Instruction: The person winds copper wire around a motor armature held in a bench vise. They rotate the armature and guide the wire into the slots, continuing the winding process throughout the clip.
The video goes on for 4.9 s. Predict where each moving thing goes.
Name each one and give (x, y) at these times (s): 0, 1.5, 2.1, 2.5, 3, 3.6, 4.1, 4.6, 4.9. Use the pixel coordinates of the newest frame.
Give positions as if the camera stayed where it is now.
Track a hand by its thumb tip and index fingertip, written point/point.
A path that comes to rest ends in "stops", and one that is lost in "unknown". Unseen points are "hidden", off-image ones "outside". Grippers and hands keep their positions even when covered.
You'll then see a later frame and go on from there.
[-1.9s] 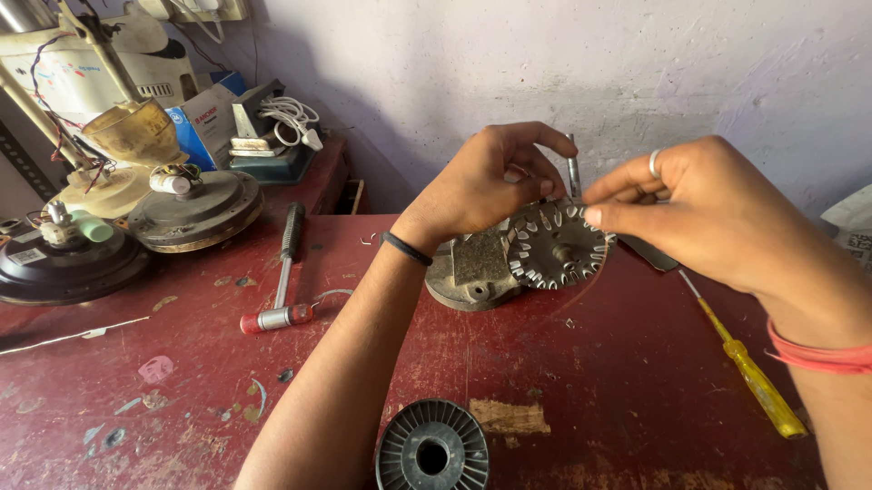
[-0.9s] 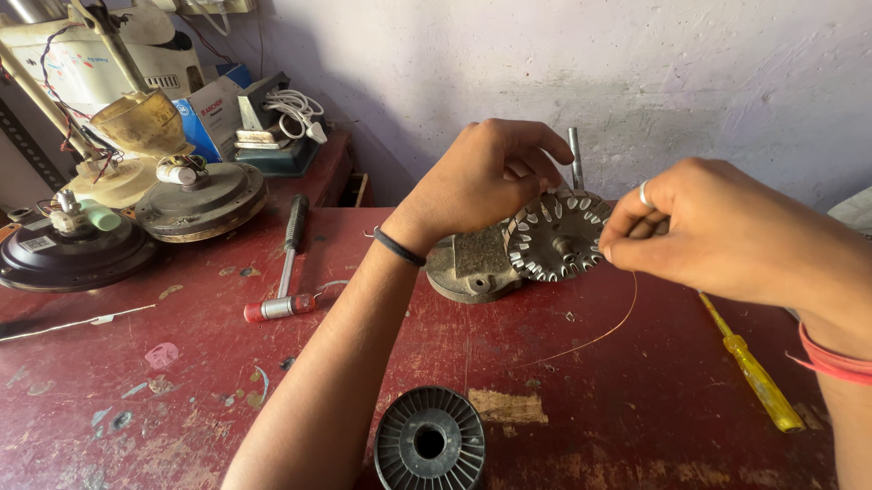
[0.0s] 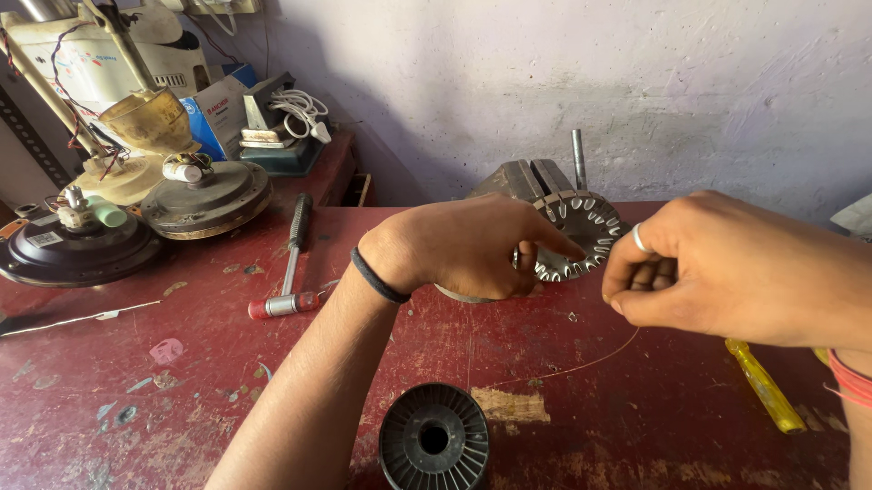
black plastic wire spool: (433, 441) (429, 442) (575, 434) (579, 429) stops
thin copper wire: (632, 333) (557, 293) (558, 301) (561, 304) (561, 290) (565, 306) (576, 310) (611, 360) (687, 323)
left hand: (528, 274)/(593, 262) (513, 241)/(563, 243) (520, 268)/(560, 265) (514, 271)/(556, 268) (488, 270)/(549, 274) (523, 292)/(563, 263) (512, 315)/(552, 277) (497, 314)/(547, 272) (508, 314)/(555, 270)
right hand: (629, 306)/(632, 305) outside/(449, 412) (620, 487)/(526, 381) (633, 477)/(545, 367) (535, 417)/(516, 354) (583, 266)/(586, 253) (573, 258)/(562, 237) (602, 394)/(569, 327) (622, 276)/(611, 244)

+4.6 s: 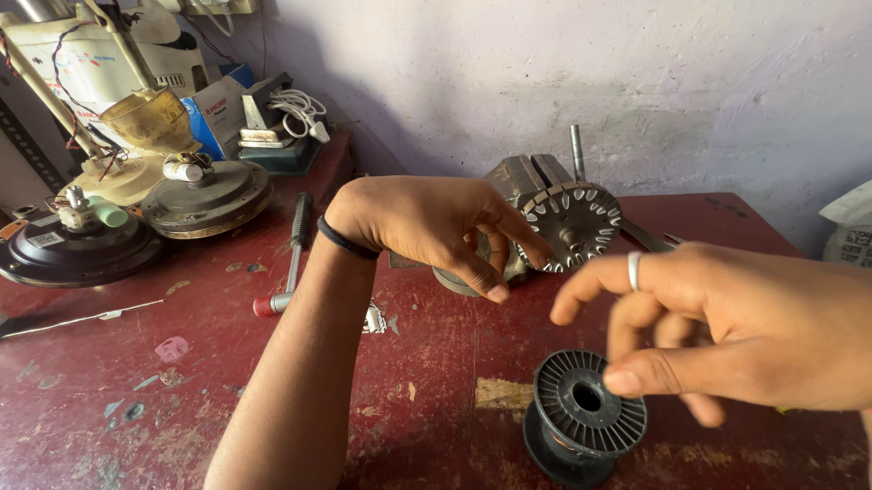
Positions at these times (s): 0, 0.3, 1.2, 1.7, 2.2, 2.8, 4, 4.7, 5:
thin copper wire: (613, 347) (685, 311) (656, 271) (646, 303) (750, 353) (722, 312) (684, 288) (713, 296) (725, 299)
left hand: (501, 305)/(548, 264) (511, 305)/(556, 263) (578, 223)/(586, 214) (583, 326)/(604, 315) (555, 240)/(575, 222) (541, 216)/(564, 195) (534, 193)/(552, 180) (554, 211)/(550, 191) (543, 206)/(551, 190)
right hand: (605, 380)/(571, 317) (621, 267)/(610, 236) (632, 183)/(611, 190) (569, 260)/(568, 250) (594, 283)/(581, 268) (603, 204)/(585, 192) (589, 200)/(583, 186) (603, 234)/(591, 237) (598, 249)/(588, 257)

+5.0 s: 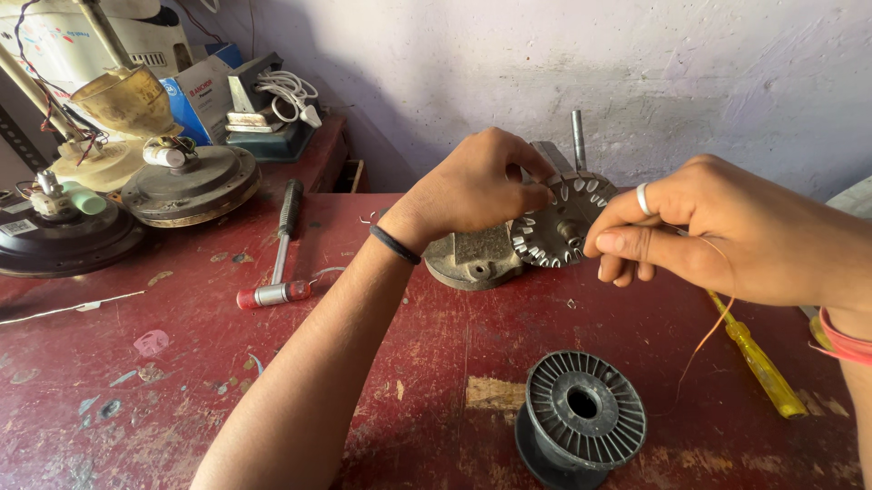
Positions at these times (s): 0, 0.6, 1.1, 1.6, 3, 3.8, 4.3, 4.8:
thin copper wire: (730, 297) (721, 298) (709, 303) (700, 281) (716, 284) (743, 275) (731, 285) (742, 274)
left hand: (542, 196)/(550, 179) (546, 197)/(546, 182) (547, 198)/(548, 179) (554, 197)/(544, 182) (560, 199)/(548, 175) (542, 164)/(555, 166) (548, 139)/(556, 178) (549, 152)/(551, 182)
right hand: (598, 243)/(588, 251) (595, 262)/(596, 279) (582, 281)/(581, 300) (594, 240)/(606, 231) (590, 174)/(580, 168) (597, 196)/(597, 174) (592, 166)/(589, 164) (589, 159)/(589, 155)

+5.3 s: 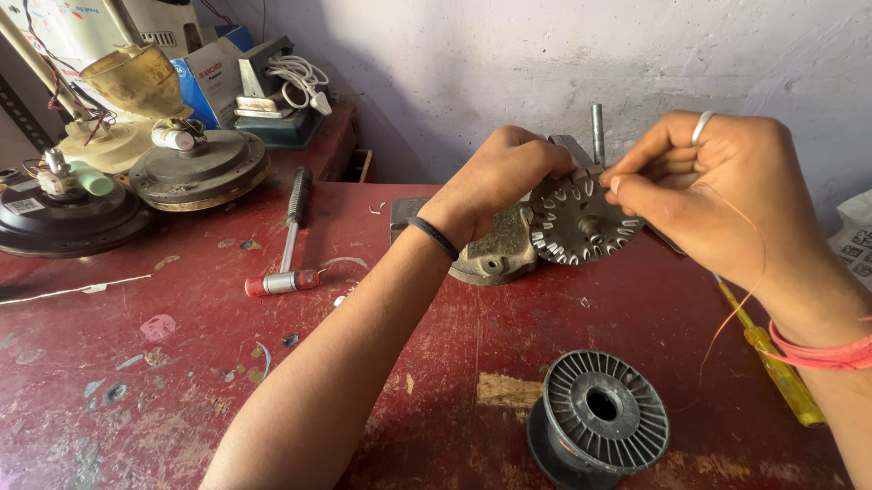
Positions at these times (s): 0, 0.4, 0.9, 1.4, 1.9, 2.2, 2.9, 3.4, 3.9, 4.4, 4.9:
thin copper wire: (759, 279) (760, 286) (775, 295) (744, 292) (743, 291) (727, 292) (764, 297) (736, 298) (679, 297) stops
left hand: (568, 157)/(572, 171) (572, 192)/(567, 176) (568, 179)/(569, 173) (561, 164)/(557, 173) (554, 153)/(577, 158) (540, 153)/(571, 153) (569, 183)/(577, 168) (556, 181)/(557, 178) (556, 162)/(560, 176) (556, 167)/(568, 173) (553, 170)/(561, 186)
right hand: (621, 181)/(617, 176) (618, 199)/(610, 180) (631, 219)/(635, 206) (618, 199)/(616, 183) (614, 201)/(611, 184) (609, 211)/(612, 198) (621, 221)/(621, 207) (618, 219)/(620, 201) (607, 212)/(604, 197) (608, 207)/(610, 192) (596, 203)/(597, 190)

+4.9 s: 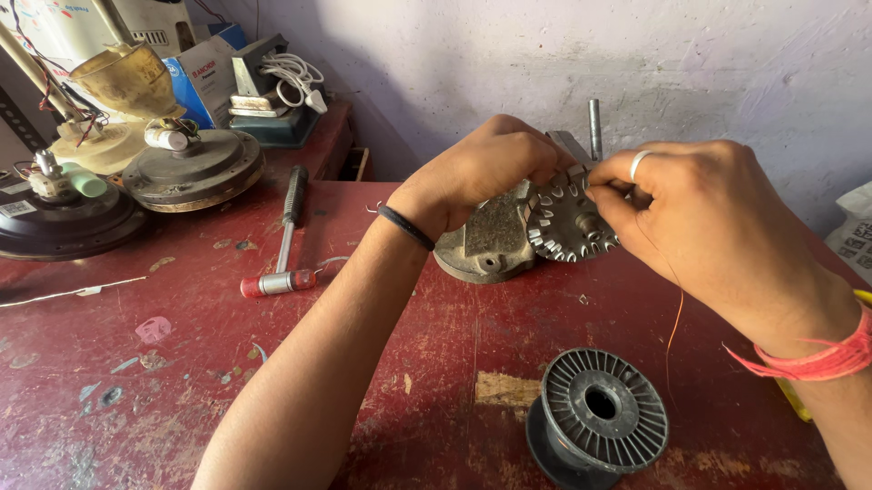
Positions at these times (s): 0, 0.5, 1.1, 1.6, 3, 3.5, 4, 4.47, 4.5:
thin copper wire: (680, 293) (660, 297) (660, 299) (710, 314) (720, 314) (726, 328) (742, 348) (688, 306) (687, 300)
left hand: (550, 166)/(558, 183) (545, 161)/(584, 160) (547, 164)/(577, 173) (555, 179)/(554, 187) (568, 207)/(573, 159) (571, 198)/(574, 152) (574, 213)/(578, 149) (568, 203)/(568, 152) (568, 203)/(569, 148)
right hand: (593, 199)/(594, 186) (587, 199)/(593, 193) (588, 200)/(596, 200) (610, 210)/(607, 201) (614, 228)/(608, 215) (616, 231)/(612, 217) (629, 272)/(623, 270) (662, 273)/(638, 241) (657, 254)/(633, 219)

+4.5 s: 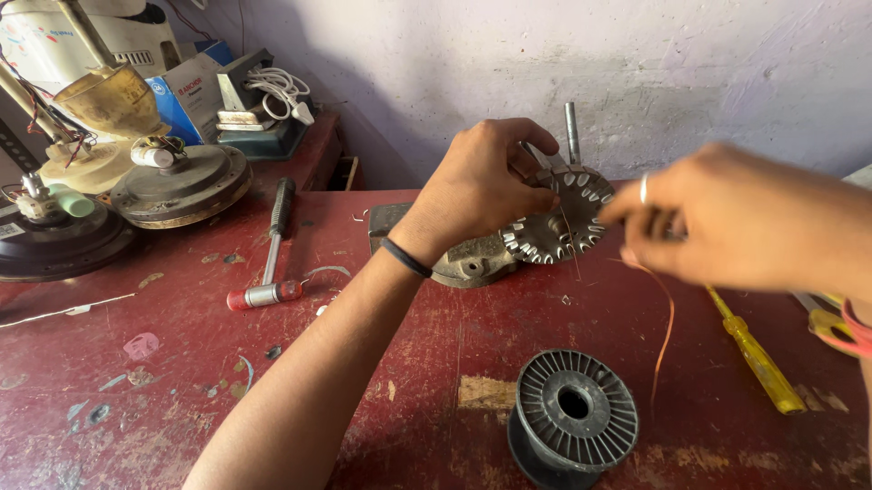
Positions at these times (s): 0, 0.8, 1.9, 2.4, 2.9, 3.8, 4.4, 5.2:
thin copper wire: (669, 297) (633, 313) (675, 357) (690, 350) (686, 354) (670, 361) (587, 262) (635, 287)
left hand: (548, 205)/(548, 151) (548, 248)/(538, 271) (568, 319)/(575, 323) (590, 321)/(580, 332) (581, 320)/(578, 333) (592, 330)/(594, 338) (561, 234)/(566, 217) (513, 212)/(551, 171)
right hand: (637, 252)/(614, 219) (550, 211)/(528, 150) (564, 200)/(546, 140) (562, 200)/(560, 122) (562, 201)/(558, 139) (567, 233)/(574, 225) (601, 271)/(599, 258) (572, 166)/(574, 148)

